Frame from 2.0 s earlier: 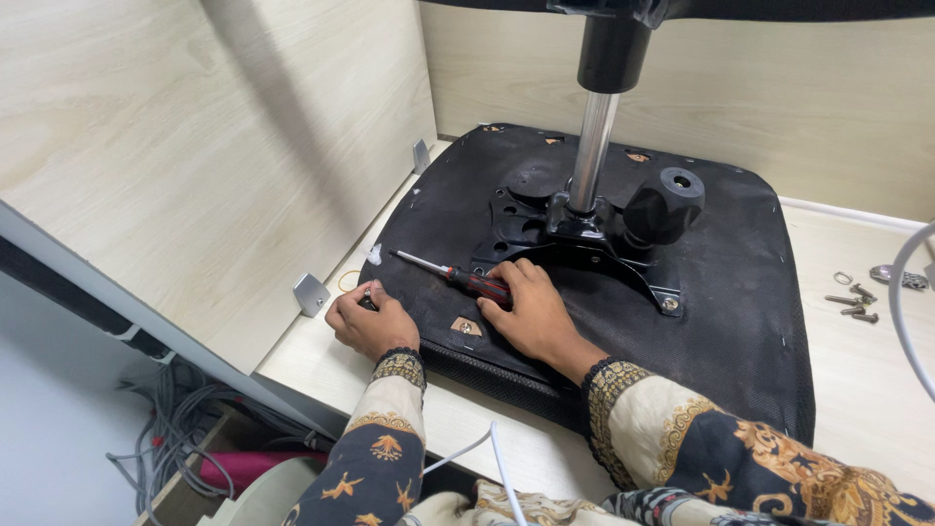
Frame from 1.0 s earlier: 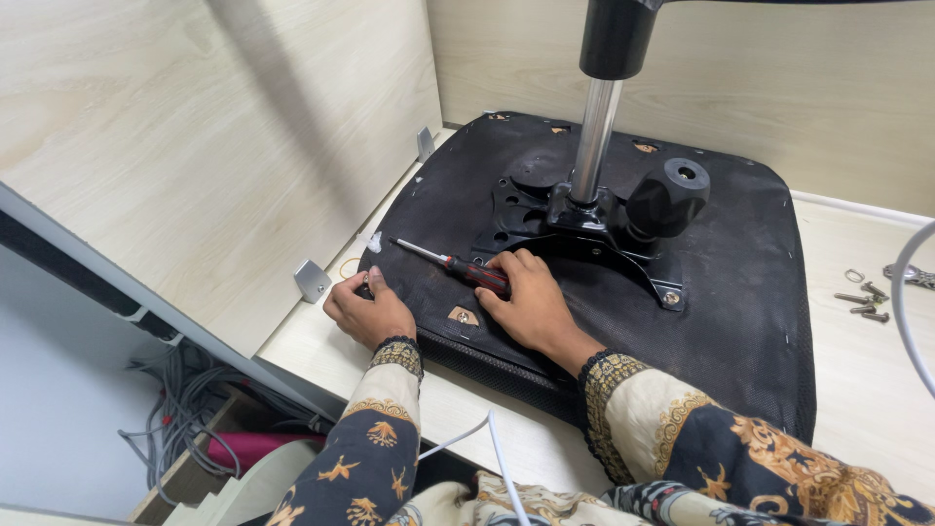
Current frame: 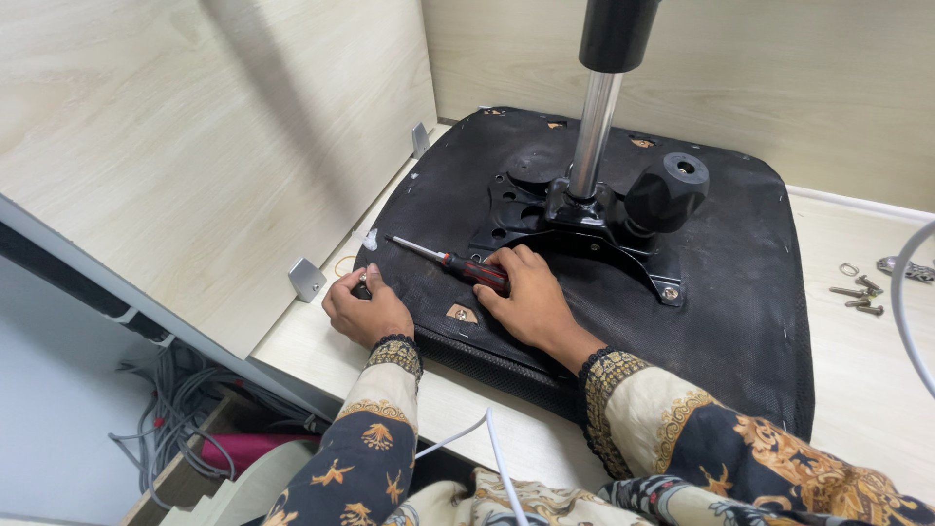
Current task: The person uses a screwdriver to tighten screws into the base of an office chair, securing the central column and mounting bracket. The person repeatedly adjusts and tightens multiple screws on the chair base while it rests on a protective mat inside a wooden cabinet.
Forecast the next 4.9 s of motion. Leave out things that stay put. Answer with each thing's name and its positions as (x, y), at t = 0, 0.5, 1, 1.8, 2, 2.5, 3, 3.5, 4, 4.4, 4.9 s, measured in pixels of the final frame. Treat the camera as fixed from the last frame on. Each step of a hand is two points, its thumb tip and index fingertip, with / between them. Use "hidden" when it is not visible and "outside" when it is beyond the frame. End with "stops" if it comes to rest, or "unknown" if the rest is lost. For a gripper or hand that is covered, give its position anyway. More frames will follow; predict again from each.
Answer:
red and black screwdriver: (457, 264) (456, 263) (453, 245) (388, 230) (381, 229) (355, 216) (341, 209) (332, 206) (340, 204) (334, 217) (363, 195)
right hand: (480, 292)/(492, 267) (479, 291)/(490, 266) (463, 251)/(481, 227) (382, 229)/(403, 199) (374, 225)/(397, 198) (336, 208)/(353, 161) (326, 184)/(311, 132) (310, 179)/(298, 135) (326, 171)/(312, 127) (304, 193)/(309, 142) (344, 175)/(358, 118)

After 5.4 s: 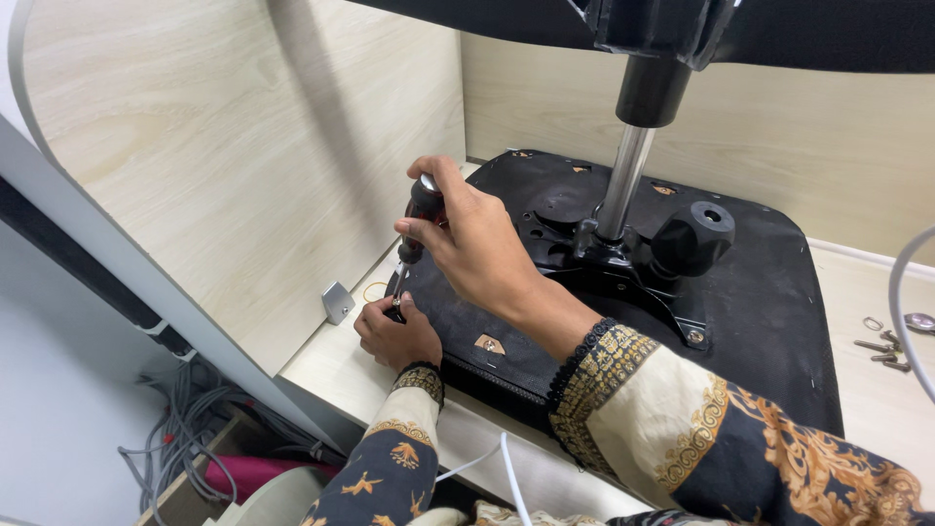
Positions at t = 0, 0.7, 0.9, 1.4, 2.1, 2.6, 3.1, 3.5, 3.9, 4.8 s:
red and black screwdriver: (412, 241) (399, 241) (393, 235) (388, 246) (400, 239) (382, 244) (386, 247) (396, 235) stops
right hand: (397, 225)/(414, 176) (384, 204)/(386, 154) (384, 190)/(373, 148) (353, 217)/(366, 197) (389, 197)/(385, 181) (358, 213)/(355, 186) (348, 213)/(364, 171) (388, 181)/(378, 166) (399, 192)/(380, 164) (391, 185)/(386, 155)

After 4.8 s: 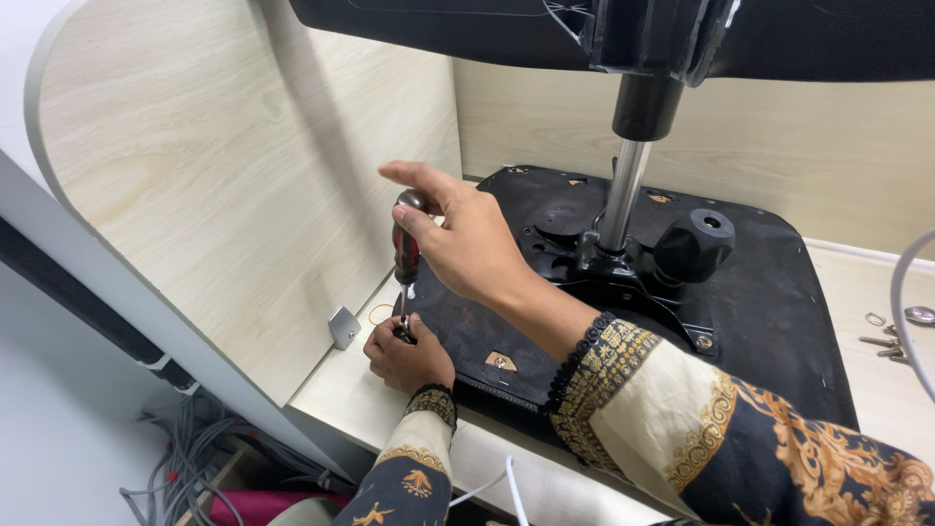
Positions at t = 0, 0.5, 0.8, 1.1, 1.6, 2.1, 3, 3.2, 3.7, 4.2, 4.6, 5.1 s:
right hand: (394, 211)/(387, 181) (390, 222)/(383, 205) (404, 206)/(386, 181) (398, 218)/(392, 197) (382, 218)/(376, 200) (384, 222)/(381, 195) (402, 220)/(378, 199) (386, 235)/(375, 214) (380, 243)/(381, 212) (388, 236)/(382, 209) (375, 244)/(372, 232) (382, 226)/(366, 217)

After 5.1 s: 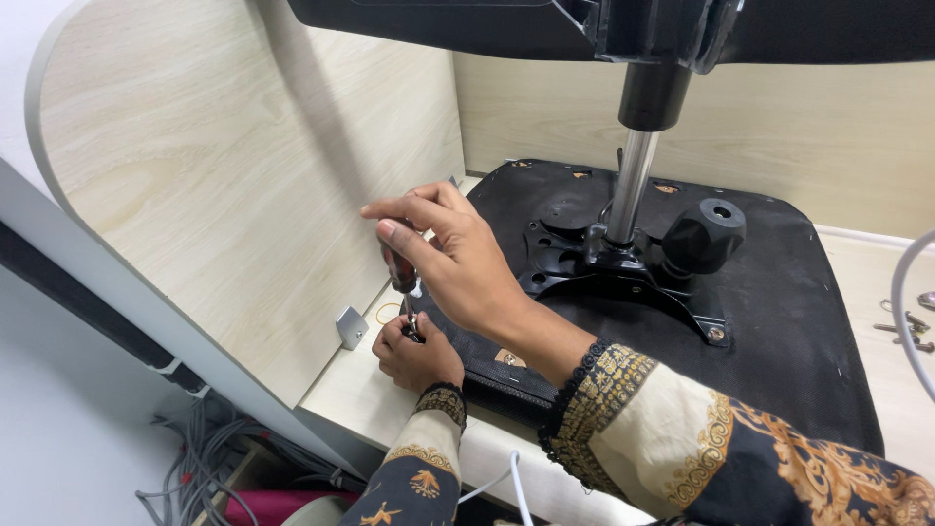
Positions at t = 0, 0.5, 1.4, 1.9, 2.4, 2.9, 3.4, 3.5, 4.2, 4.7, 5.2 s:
red and black screwdriver: (403, 273) (408, 273) (401, 269) (403, 265) (405, 265) (409, 266) (413, 264) (414, 266) (425, 267) stops
right hand: (384, 229)/(368, 221) (379, 243)/(375, 223) (398, 252)/(364, 221) (394, 246)/(361, 212) (396, 243)/(366, 208) (409, 246)/(380, 209) (409, 247)/(389, 195) (404, 253)/(389, 199) (400, 267)/(404, 225) (414, 251)/(407, 233) (427, 253)/(407, 206)

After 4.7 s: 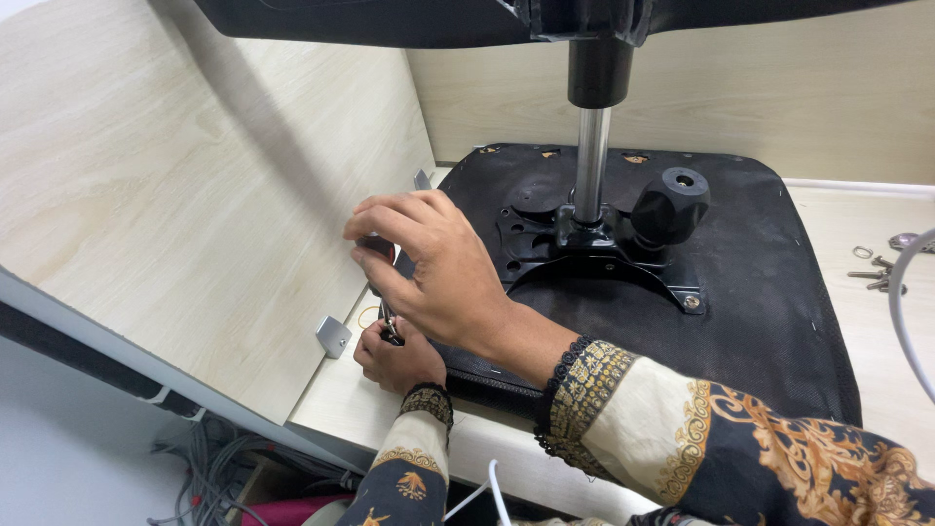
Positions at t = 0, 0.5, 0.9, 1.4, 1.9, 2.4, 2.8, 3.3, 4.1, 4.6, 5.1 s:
red and black screwdriver: (378, 275) (377, 276) (381, 270) (382, 275) (391, 269) (479, 251) (482, 293) stops
right hand: (362, 257)/(352, 239) (375, 259)/(346, 212) (391, 253)/(356, 213) (378, 257)/(353, 220) (373, 273)/(368, 229) (481, 253)/(523, 248) (493, 314)/(514, 293) (486, 322)/(503, 299) stops

